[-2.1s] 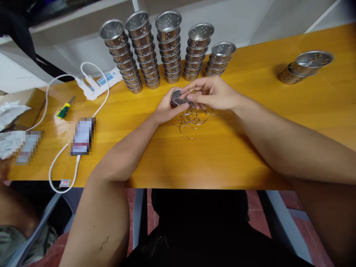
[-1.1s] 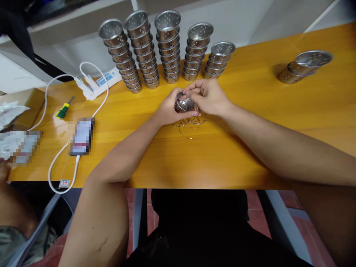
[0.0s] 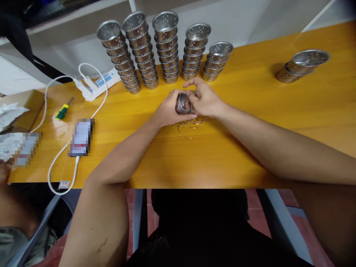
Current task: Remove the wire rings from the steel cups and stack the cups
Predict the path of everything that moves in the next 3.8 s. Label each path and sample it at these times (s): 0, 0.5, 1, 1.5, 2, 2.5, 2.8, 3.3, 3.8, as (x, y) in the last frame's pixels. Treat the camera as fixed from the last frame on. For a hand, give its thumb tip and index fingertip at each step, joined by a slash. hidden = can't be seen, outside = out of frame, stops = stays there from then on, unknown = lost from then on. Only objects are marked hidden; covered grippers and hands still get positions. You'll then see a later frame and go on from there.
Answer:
perforated steel cup: (184, 104) (182, 103) (177, 98) (177, 99) (178, 99) (178, 98) (175, 95) (177, 96) (178, 96)
thin wire ring: (184, 103) (183, 102) (181, 98) (180, 99) (180, 100) (179, 100) (177, 95) stops
left hand: (196, 120)/(186, 96) (195, 115)/(187, 96) (183, 101)/(182, 97) (186, 109)/(182, 93) (186, 109)/(182, 94) (186, 110)/(182, 93) (185, 103)/(178, 88) (185, 106)/(179, 86) (188, 105)/(180, 85)
right hand: (177, 98)/(181, 88) (175, 96)/(184, 90) (177, 104)/(186, 98) (180, 104)/(187, 97) (179, 105)/(186, 99) (179, 105)/(184, 101) (178, 99)/(182, 95) (177, 96)/(183, 101) (176, 99)/(184, 104)

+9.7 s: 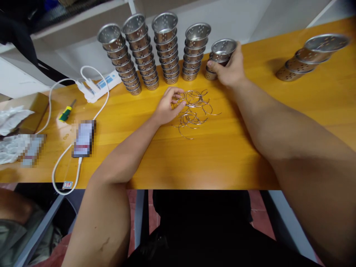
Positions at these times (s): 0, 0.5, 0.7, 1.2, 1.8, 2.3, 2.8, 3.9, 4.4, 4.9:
perforated steel cup: (223, 50) (221, 52) (221, 52) (222, 51) (222, 50) (226, 50) (240, 17) (164, 89) stops
perforated steel cup: (220, 59) (218, 62) (219, 61) (219, 61) (220, 61) (223, 59) (230, 34) hidden (219, 92) hidden
left hand: (182, 103)/(183, 93) (183, 103)/(182, 94) (183, 103)/(182, 94) (182, 103)/(182, 94) (182, 104)/(182, 95) (184, 104)/(183, 96) (181, 99)/(179, 86) (176, 92)/(160, 73) (174, 96)/(162, 78) (175, 97)/(163, 78)
right hand: (198, 66)/(219, 49) (202, 69)/(218, 51) (201, 66)/(212, 53) (205, 66)/(217, 47) (202, 68)/(223, 50) (204, 60)/(219, 44) (200, 53)/(225, 9) unknown

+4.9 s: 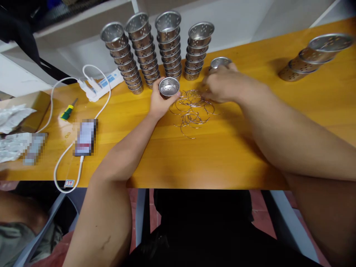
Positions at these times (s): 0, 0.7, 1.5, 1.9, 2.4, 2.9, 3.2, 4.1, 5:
perforated steel cup: (169, 88) (171, 89) (176, 91) (175, 93) (175, 93) (178, 89) (177, 91) (177, 90) (177, 96)
thin wire ring: hidden (199, 97) (189, 81) (185, 86) (180, 89) (181, 86) (180, 87) (183, 87) (181, 90)
left hand: (177, 96)/(165, 77) (178, 98)/(168, 80) (184, 101)/(177, 81) (186, 103)/(177, 83) (185, 105)/(175, 83) (180, 103)/(175, 80) (182, 104)/(179, 81) (183, 104)/(179, 83) (183, 95)/(183, 91)
right hand: (203, 93)/(206, 93) (204, 95)/(200, 97) (188, 79)/(187, 82) (175, 88)/(181, 88) (173, 88)/(176, 88) (175, 84)/(178, 83) (176, 85)/(177, 85) (175, 88)/(184, 86) (174, 89)/(180, 89)

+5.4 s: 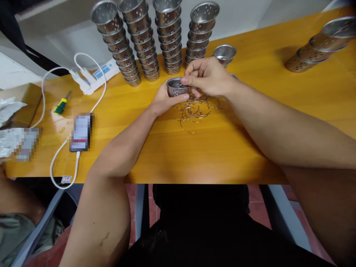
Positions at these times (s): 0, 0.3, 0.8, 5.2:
perforated steel cup: (177, 88) (178, 86) (178, 87) (264, 40)

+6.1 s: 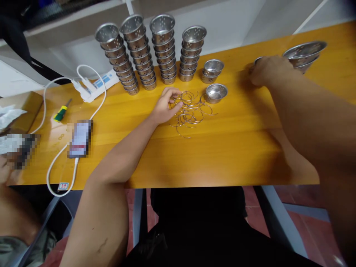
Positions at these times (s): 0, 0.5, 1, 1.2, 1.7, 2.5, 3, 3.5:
perforated steel cup: (215, 93) (215, 93) (188, 97) (180, 96) (173, 93) (172, 92) (175, 94) (179, 97)
thin wire ring: hidden hidden hidden hidden (190, 101) (190, 96) (192, 92) (186, 93)
left hand: (180, 103)/(181, 94) (179, 103)/(180, 94) (188, 116)/(185, 86) (185, 109)/(180, 85) (182, 97)/(174, 87) (180, 99)/(174, 83) (181, 102)/(172, 81) (185, 107)/(179, 85)
right hand: (255, 76)/(258, 68) (210, 90)/(224, 62) (183, 115)/(182, 83) (184, 104)/(184, 76) (189, 108)/(192, 109) (187, 101)/(192, 100) (187, 91)/(194, 91) (179, 93)/(186, 94)

